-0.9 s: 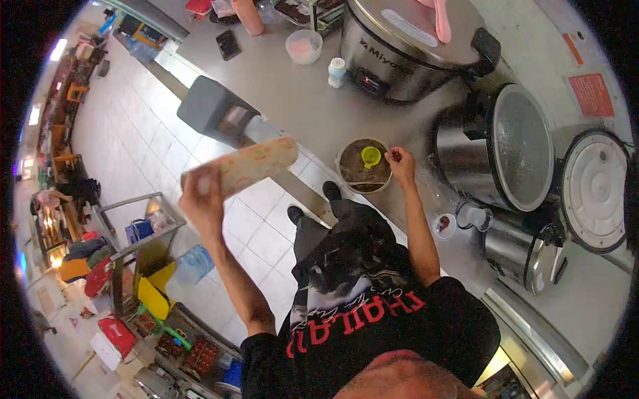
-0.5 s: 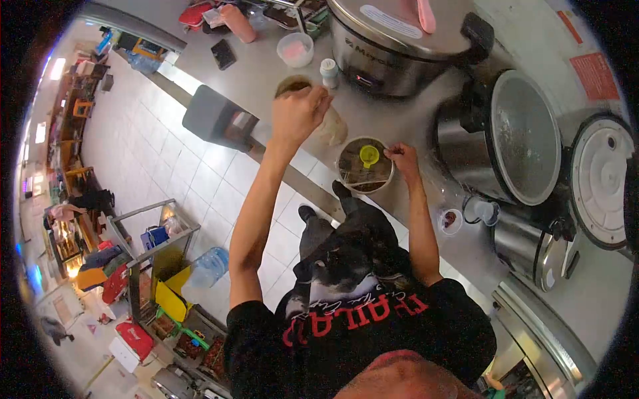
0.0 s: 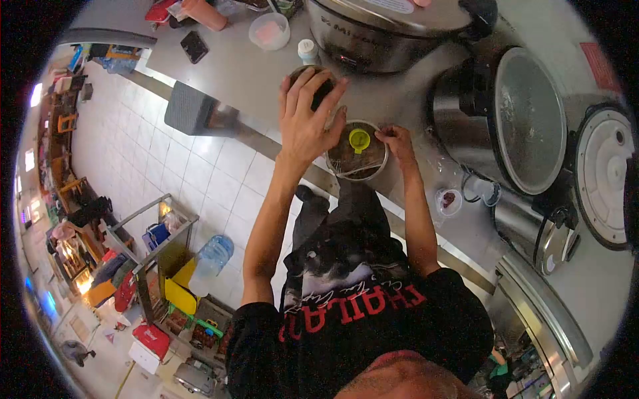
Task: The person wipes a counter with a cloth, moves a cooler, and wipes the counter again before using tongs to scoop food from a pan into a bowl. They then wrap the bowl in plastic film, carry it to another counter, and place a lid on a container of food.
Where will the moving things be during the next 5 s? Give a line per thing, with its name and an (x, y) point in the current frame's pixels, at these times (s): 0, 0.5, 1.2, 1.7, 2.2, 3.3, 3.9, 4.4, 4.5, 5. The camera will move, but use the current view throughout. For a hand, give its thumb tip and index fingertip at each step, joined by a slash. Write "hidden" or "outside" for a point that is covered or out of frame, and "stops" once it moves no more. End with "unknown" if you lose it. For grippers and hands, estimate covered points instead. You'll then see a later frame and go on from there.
film-covered bowl of food with green scoop: (356, 151) (357, 148) (358, 147) (358, 151) (335, 159) (79, 202) (61, 186) (53, 191) (54, 192) (54, 196)
left hand: (338, 109)/(345, 85) (336, 175)/(334, 167) (342, 172)/(337, 161) (342, 164)/(329, 150) (307, 173)/(296, 161) (81, 211)/(82, 214) (62, 193)/(63, 194) (56, 194)/(56, 196) stops
right hand: (377, 133)/(381, 132) (356, 172)/(361, 169) (356, 165)/(363, 163) (374, 178)/(380, 174) (366, 160)/(373, 162) (77, 191)/(78, 188) (61, 178)/(61, 176) (52, 184)/(52, 183) (53, 186)/(53, 185) (54, 190)/(54, 189)

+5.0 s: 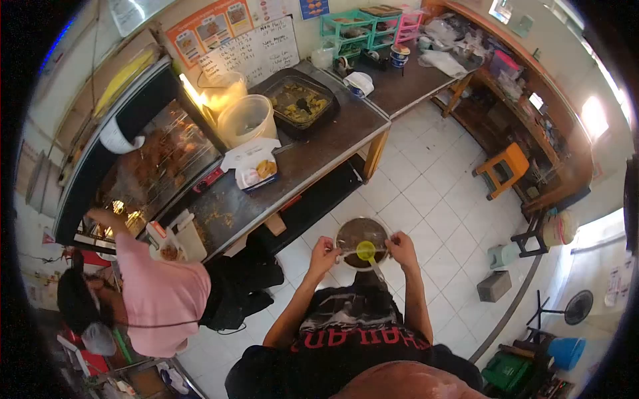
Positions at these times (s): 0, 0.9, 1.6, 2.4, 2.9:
film-covered bowl of food with green scoop: (362, 243) (310, 133) (314, 126) stops
round white plastic food container: (359, 83) (359, 83) (359, 82) (383, 71) (384, 90)
left hand: (339, 252)/(332, 246) (306, 162)/(300, 166) (345, 149)/(339, 158) (367, 74)/(369, 77) (363, 104)/(371, 103)
right hand: (385, 243)/(388, 243) (364, 91)/(371, 88) (366, 86)/(368, 89) (392, 67)/(391, 69) (388, 72)/(385, 71)

